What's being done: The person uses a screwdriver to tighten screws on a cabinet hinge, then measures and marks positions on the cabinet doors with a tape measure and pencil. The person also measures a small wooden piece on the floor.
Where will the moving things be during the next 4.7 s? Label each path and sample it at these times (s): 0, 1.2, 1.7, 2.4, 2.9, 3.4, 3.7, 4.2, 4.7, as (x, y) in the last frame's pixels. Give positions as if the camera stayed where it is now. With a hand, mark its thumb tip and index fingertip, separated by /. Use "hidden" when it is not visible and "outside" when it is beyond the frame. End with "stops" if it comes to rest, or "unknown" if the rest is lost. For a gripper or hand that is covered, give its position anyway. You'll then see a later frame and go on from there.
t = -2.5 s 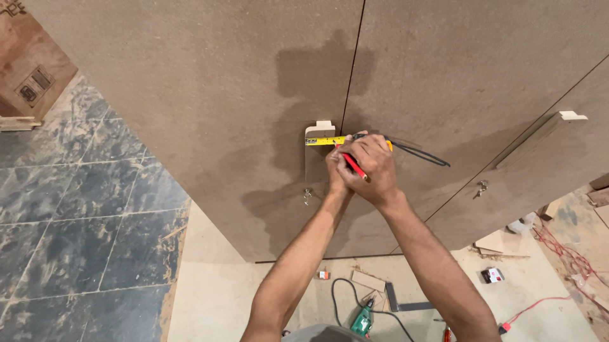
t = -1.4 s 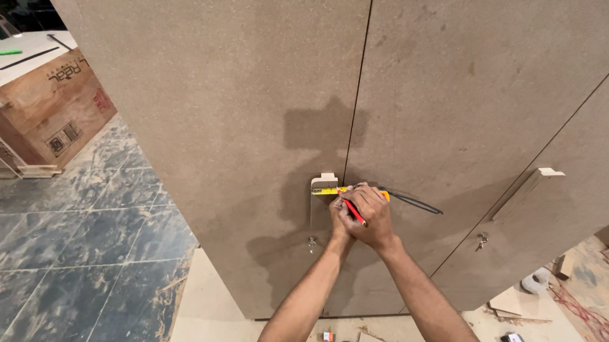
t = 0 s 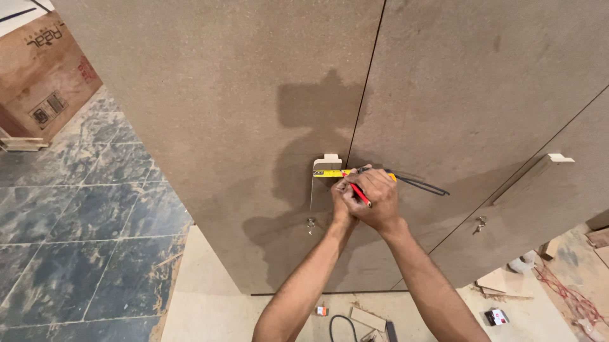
yellow and black tape measure: (383, 177) (385, 179) (385, 179) (386, 178) (362, 192) (355, 209) (355, 212) (355, 210) (371, 207)
red pencil: (360, 193) (359, 194) (359, 193) (359, 194) (374, 184) (362, 204) (361, 206) (360, 205) (348, 223)
left hand: (354, 173)/(365, 170) (354, 176)/(363, 174) (354, 178)/(362, 174) (355, 177)/(362, 174) (351, 183)/(361, 184) (342, 201)/(353, 197) stops
right hand: (349, 189)/(350, 180) (348, 189)/(350, 181) (348, 189)/(350, 182) (349, 189)/(350, 181) (359, 189)/(361, 177) (349, 217)/(352, 199) (349, 216)/(351, 199) (348, 214)/(350, 199) (342, 221)/(340, 209)

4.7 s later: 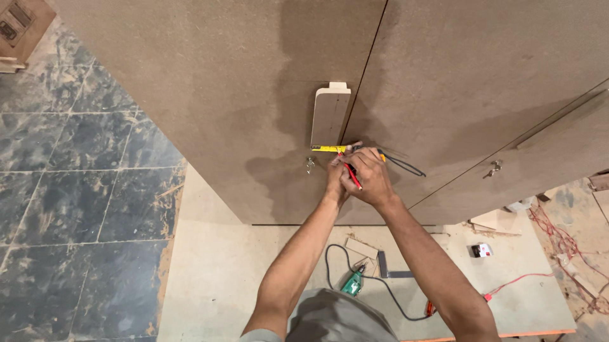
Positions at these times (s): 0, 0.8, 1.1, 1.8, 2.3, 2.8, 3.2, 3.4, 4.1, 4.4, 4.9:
yellow and black tape measure: (375, 156) (378, 159) (377, 159) (377, 160) (377, 161) (342, 188) (315, 189) (293, 149) (299, 132) stops
red pencil: (351, 174) (349, 170) (349, 170) (349, 169) (350, 170) (388, 146) (386, 132) (384, 119) (385, 118) (387, 113) (393, 107)
left hand: (348, 149)/(358, 145) (346, 152)/(354, 154) (347, 153)/(353, 154) (345, 154)/(353, 154) (344, 154)/(353, 154) (330, 164)/(340, 167) (301, 156)/(306, 157) (303, 134)/(304, 133) (315, 122)/(313, 120) stops
right hand: (344, 171)/(343, 158) (341, 169)/(342, 159) (341, 169)/(342, 158) (341, 168)/(342, 158) (341, 169)/(342, 159) (374, 149)/(372, 144) (366, 128)/(370, 121) (364, 118)/(368, 111) (363, 117)/(368, 112) (365, 114)/(371, 110) (369, 106)/(374, 103)

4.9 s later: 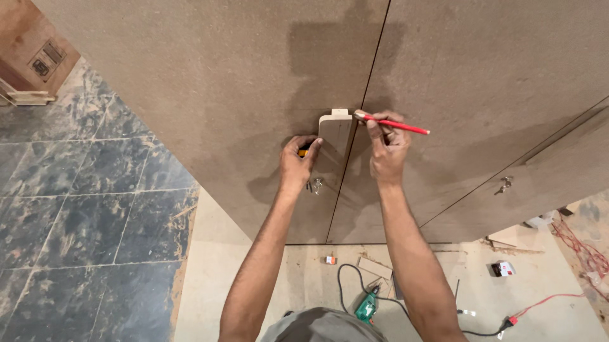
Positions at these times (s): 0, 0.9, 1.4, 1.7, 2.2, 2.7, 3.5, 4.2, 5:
yellow and black tape measure: (304, 151) (303, 155) (300, 168) (299, 168) (297, 167) (295, 167) (296, 166) (296, 170) (297, 171)
red pencil: (394, 124) (392, 133) (383, 153) (377, 163) (372, 174) (381, 166) (377, 155) (369, 178) (376, 177)
left hand: (320, 140)/(317, 139) (319, 144)/(317, 142) (315, 159)/(314, 154) (313, 160)/(312, 157) (312, 159)/(311, 157) (310, 158)/(311, 156) (310, 158)/(310, 156) (310, 160)/(311, 159) (312, 163)/(313, 162)
right hand: (371, 125)/(376, 121) (368, 132)/(374, 127) (362, 151)/(367, 147) (358, 163)/(361, 159) (354, 176)/(358, 171) (360, 167)/(365, 163) (358, 154)/(362, 150) (352, 179)/(355, 175) (357, 176)/(360, 171)

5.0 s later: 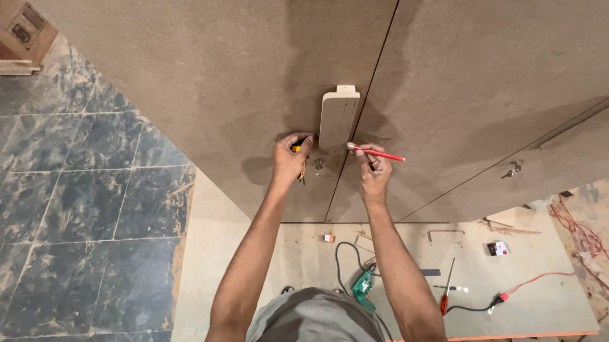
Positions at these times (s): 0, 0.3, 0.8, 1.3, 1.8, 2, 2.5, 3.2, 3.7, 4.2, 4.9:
yellow and black tape measure: (296, 147) (295, 148) (296, 149) (295, 146) (293, 149) (293, 145) (289, 148) (314, 225) (332, 229) (337, 224) (336, 239)
red pencil: (378, 153) (375, 152) (393, 122) (395, 112) (390, 117) (377, 137) (359, 168) (324, 229) (345, 231) (350, 225) hidden
left hand: (312, 138)/(313, 137) (311, 139)/(312, 137) (310, 138)/(312, 137) (309, 138)/(310, 137) (307, 141)/(308, 141) (308, 137)/(309, 136) (302, 140)/(303, 141) (308, 216)/(319, 220) (308, 154)/(305, 160) (301, 158)/(301, 165) (347, 196)/(340, 192)
right hand: (359, 152)/(362, 147) (357, 153)/(361, 148) (369, 121)/(375, 116) (370, 111)/(376, 107) (366, 118)/(371, 113) (357, 138)/(359, 134) (345, 171)/(346, 166) (319, 221)/(321, 213) (337, 228)/(335, 222) (342, 222)/(340, 217) (344, 203)/(346, 198)

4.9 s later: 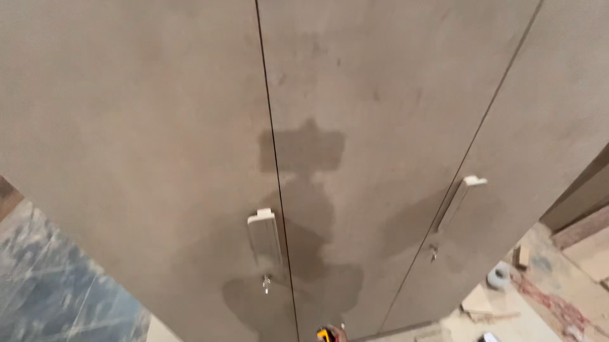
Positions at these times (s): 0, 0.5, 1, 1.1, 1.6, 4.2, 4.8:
yellow and black tape measure: (325, 335) (359, 322) outside outside outside hidden outside
left hand: (328, 284)/(322, 280) (348, 299)/(348, 290) (374, 340)/(382, 325) outside outside outside outside
right hand: (325, 292)/(326, 286) (321, 256)/(318, 256) (355, 313)/(348, 308) outside outside outside outside

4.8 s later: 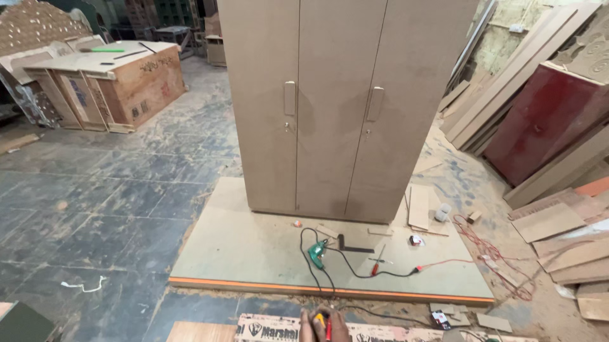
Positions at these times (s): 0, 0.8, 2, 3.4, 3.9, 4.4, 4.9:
yellow and black tape measure: (321, 321) hidden (336, 332) outside outside (351, 333) (348, 337)
red pencil: (329, 330) hidden (345, 338) (335, 326) (355, 325) (360, 311) (358, 312)
left hand: (314, 291)/(331, 291) outside/(344, 321) (327, 320)/(331, 322) (346, 337)/(343, 336) (316, 319)/(328, 326) (311, 323)/(325, 327) (317, 317)/(323, 316)
right hand: (312, 297)/(315, 288) (351, 308)/(337, 310) (335, 336)/(337, 313) outside/(325, 323) (347, 325)/(352, 310) (350, 312)/(344, 303) (345, 314)/(345, 308)

